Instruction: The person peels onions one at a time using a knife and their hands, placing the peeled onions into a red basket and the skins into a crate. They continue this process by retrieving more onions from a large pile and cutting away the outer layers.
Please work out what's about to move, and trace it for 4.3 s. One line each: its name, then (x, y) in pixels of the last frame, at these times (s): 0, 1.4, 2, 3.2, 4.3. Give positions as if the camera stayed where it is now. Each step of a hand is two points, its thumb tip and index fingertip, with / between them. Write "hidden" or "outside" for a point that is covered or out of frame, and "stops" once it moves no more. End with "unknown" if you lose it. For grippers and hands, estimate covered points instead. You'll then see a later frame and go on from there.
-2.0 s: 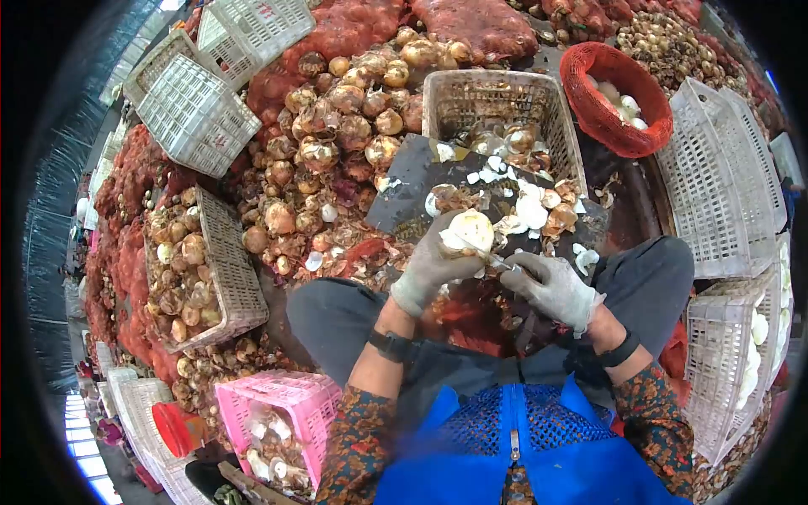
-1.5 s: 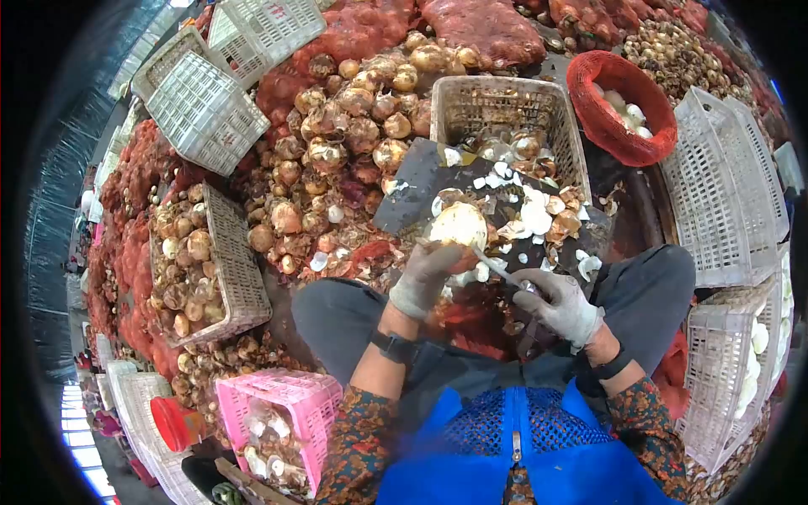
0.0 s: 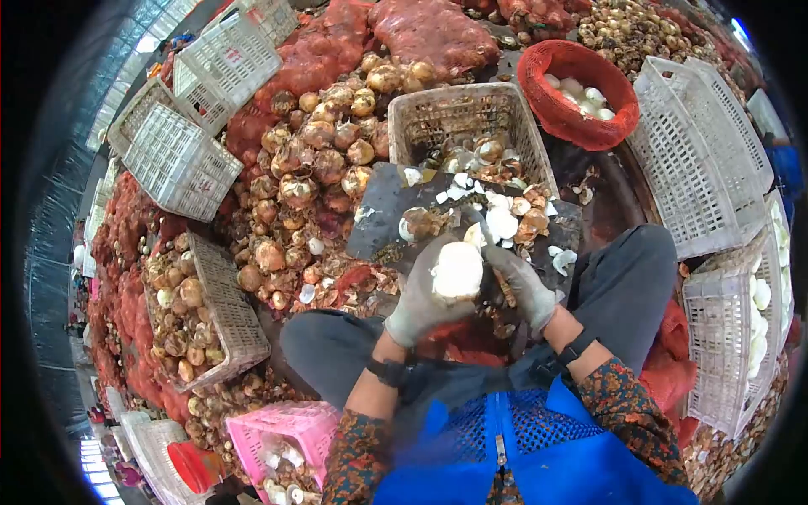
large white onion: (457, 270) (440, 267) (440, 270) (451, 279) (441, 278)
small knife: (492, 256) (474, 280) (473, 280) (474, 263) (484, 279)
left hand: (473, 305)/(451, 240) (448, 273)/(436, 244) (455, 280)/(435, 253) (456, 289)/(455, 267) (454, 311)/(442, 258)
right hand: (491, 255)/(480, 259) (493, 305)/(493, 285) (486, 297)/(491, 291) (480, 277)/(475, 253) (512, 300)/(502, 285)

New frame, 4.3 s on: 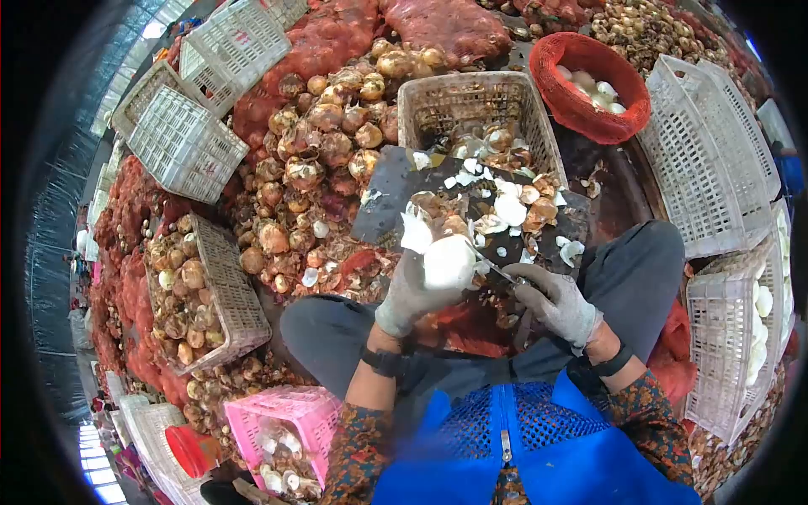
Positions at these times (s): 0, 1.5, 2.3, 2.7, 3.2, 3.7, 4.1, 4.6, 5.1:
large white onion: (448, 263) (463, 277) (463, 276) (440, 262) (451, 269) (460, 254) (450, 266) (432, 251) (440, 257)
small knife: (492, 265) (519, 198) (522, 207) (523, 205) (489, 218) (521, 203) (525, 191) (473, 264) (482, 224)
left hand: (461, 296)/(450, 242) (474, 293)/(465, 248) (478, 299)/(458, 230) (434, 272)/(443, 222) (457, 293)/(452, 231) (463, 279)/(461, 230) (441, 289)/(454, 233) (431, 269)/(430, 224) (446, 279)/(435, 230)
right hand: (520, 287)/(509, 272) (507, 222)/(518, 203) (506, 224)/(518, 221) (510, 221)/(515, 226) (478, 241)/(487, 239) (497, 236)/(504, 231) (507, 202)/(515, 205) (507, 285)/(503, 270) (498, 251)/(490, 257)

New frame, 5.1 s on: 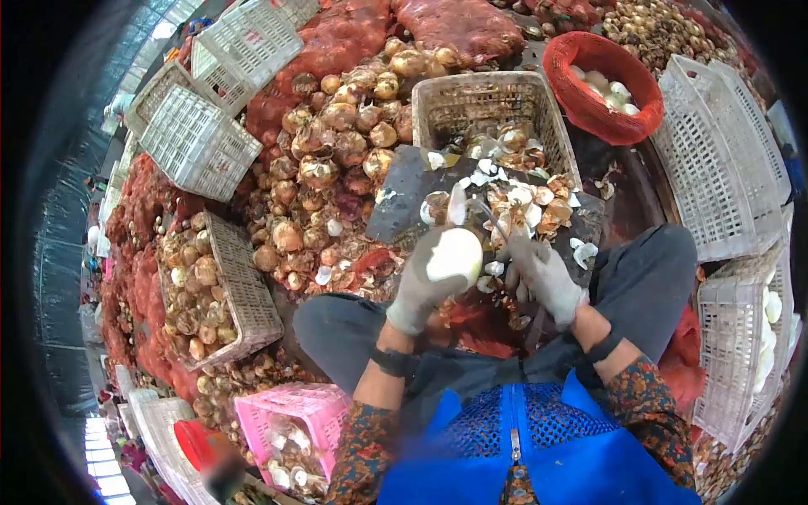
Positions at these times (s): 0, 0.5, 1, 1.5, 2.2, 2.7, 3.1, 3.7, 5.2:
large white onion: (454, 258) (450, 256) (447, 232) (493, 177) (498, 187) (485, 201) (483, 210) (495, 222) hidden
small knife: (496, 225) (488, 237) (509, 193) (528, 147) (504, 194) (494, 208) (490, 213) (499, 207) (451, 227)
left hand: (460, 280)/(450, 230) (445, 274)/(457, 229) (424, 240)/(450, 217) (466, 158)/(494, 155) (471, 168)/(492, 162) (454, 183)/(480, 175) (454, 193)/(479, 184) (472, 206)/(480, 197) (293, 266)/(298, 266)
right hand: (512, 253)/(504, 258) (505, 253)/(509, 233) (448, 239)/(439, 228) (530, 174)/(524, 171) (524, 228)/(531, 188) (512, 234)/(519, 192) (507, 235)/(510, 199) (511, 228)/(511, 210) (475, 240)/(472, 215)

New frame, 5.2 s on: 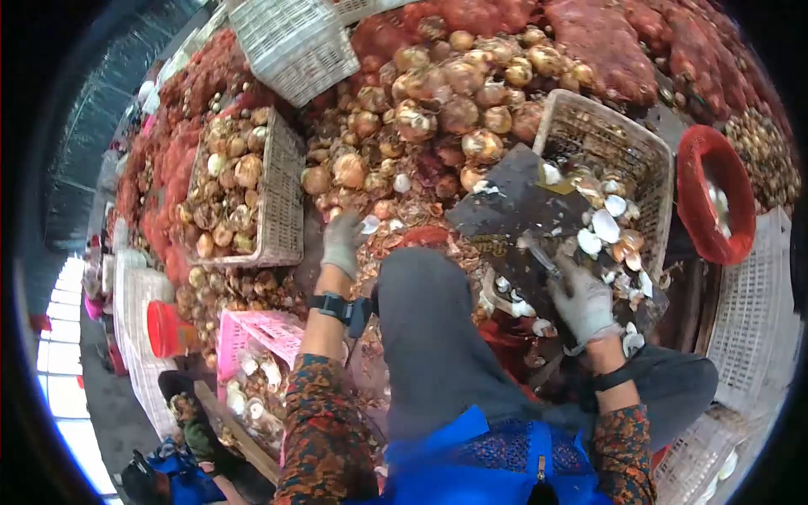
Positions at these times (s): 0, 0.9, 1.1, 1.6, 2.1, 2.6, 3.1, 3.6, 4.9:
small knife: (539, 255) (573, 244) (577, 246) (567, 225) (597, 260) (602, 266) (582, 273) (553, 290) (558, 268)
orange-skinned onion: (348, 170) (348, 170) (352, 166) (376, 154) (566, 281) (563, 266) (561, 281) (543, 275) (545, 264)
left hand: (353, 211)/(357, 213) (364, 169)/(335, 149) (368, 170)/(338, 152) (385, 162)/(370, 137) (538, 305)/(602, 249) (556, 294)/(562, 235) (558, 305)/(553, 246) (549, 309)/(537, 238) (553, 290)/(536, 230)
right hand: (556, 281)/(564, 255) (568, 258)/(579, 243) (568, 262)/(578, 246) (561, 250)/(571, 235) (591, 269)/(566, 257) (583, 293)/(582, 283) (575, 302)/(580, 287) (556, 326)/(565, 307) (571, 300)/(574, 293)

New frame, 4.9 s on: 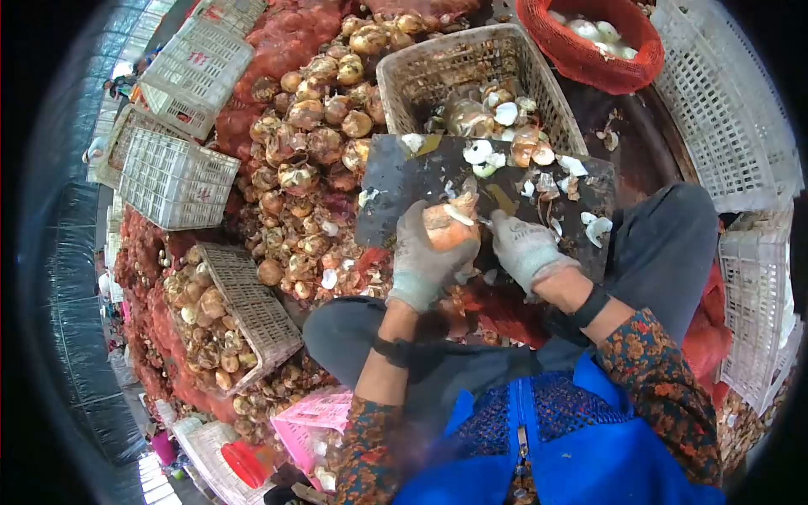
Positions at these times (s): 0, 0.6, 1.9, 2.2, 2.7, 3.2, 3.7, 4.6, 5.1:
small knife: (472, 217) (513, 219) (465, 223) (465, 230) (471, 225) (478, 230) (489, 225) (487, 253) (486, 258)
orange-skinned onion: (449, 226) (476, 241) (443, 227) (444, 226) (447, 223) (446, 223) (439, 227) (439, 230) (450, 248)
left hand: (468, 245)/(421, 204) (479, 272)/(435, 211) (440, 217)/(416, 202) (438, 215)/(416, 203) (443, 210)/(420, 199) (446, 207)/(421, 195) (421, 210)/(414, 202) (413, 214)/(416, 196) (424, 217)/(426, 203)
right hand: (503, 236)/(504, 227) (512, 215)/(491, 217) (484, 251)/(490, 239) (487, 261)/(493, 248) (488, 254)/(494, 240) (493, 255)/(501, 244) (507, 246)/(513, 237) (503, 277)/(503, 258) (499, 285)/(507, 279)

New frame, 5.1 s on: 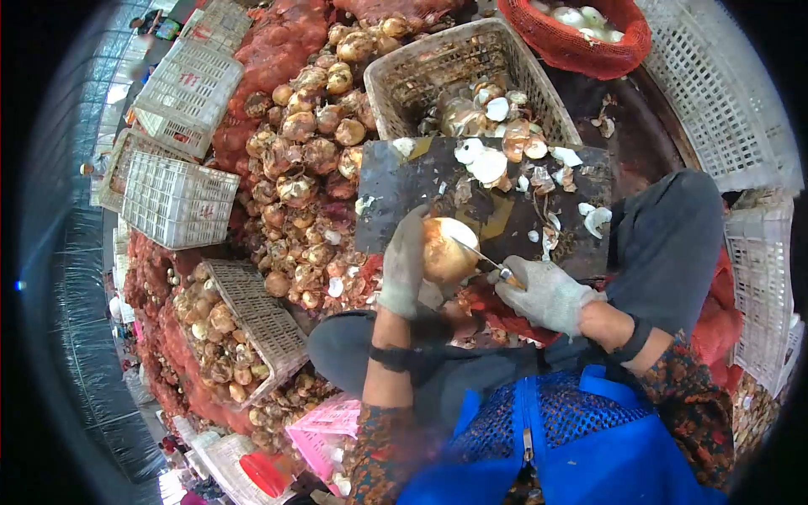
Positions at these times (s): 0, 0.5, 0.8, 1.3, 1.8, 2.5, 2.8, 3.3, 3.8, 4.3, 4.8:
small knife: (484, 258) (474, 257) (477, 260) (468, 233) (485, 263) (473, 243) (476, 245) (479, 241) (485, 239) (506, 250) (499, 241)
orange-skinned onion: (447, 250) (440, 244) (434, 238) (426, 234) (444, 247) (431, 236) (436, 237) (434, 238) (436, 233) (455, 245) (443, 226)
left hand: (418, 221)/(419, 206) (419, 222)/(417, 209) (408, 212)/(414, 205) (407, 203)/(415, 200) (435, 227)/(422, 212) (408, 204)/(420, 201) (416, 203)/(425, 198) (410, 208)/(422, 201) (414, 208)/(420, 201) (453, 232)/(431, 207) (468, 248)/(425, 190)
right hand: (497, 285)/(506, 277) (492, 285)/(503, 277) (500, 287)/(508, 275) (494, 248)/(497, 233) (506, 285)/(516, 276) (500, 263)/(508, 252) (491, 272)/(498, 272) (492, 276)/(497, 280) (506, 253)/(509, 236) (515, 275)/(525, 259) (516, 270)/(527, 255)

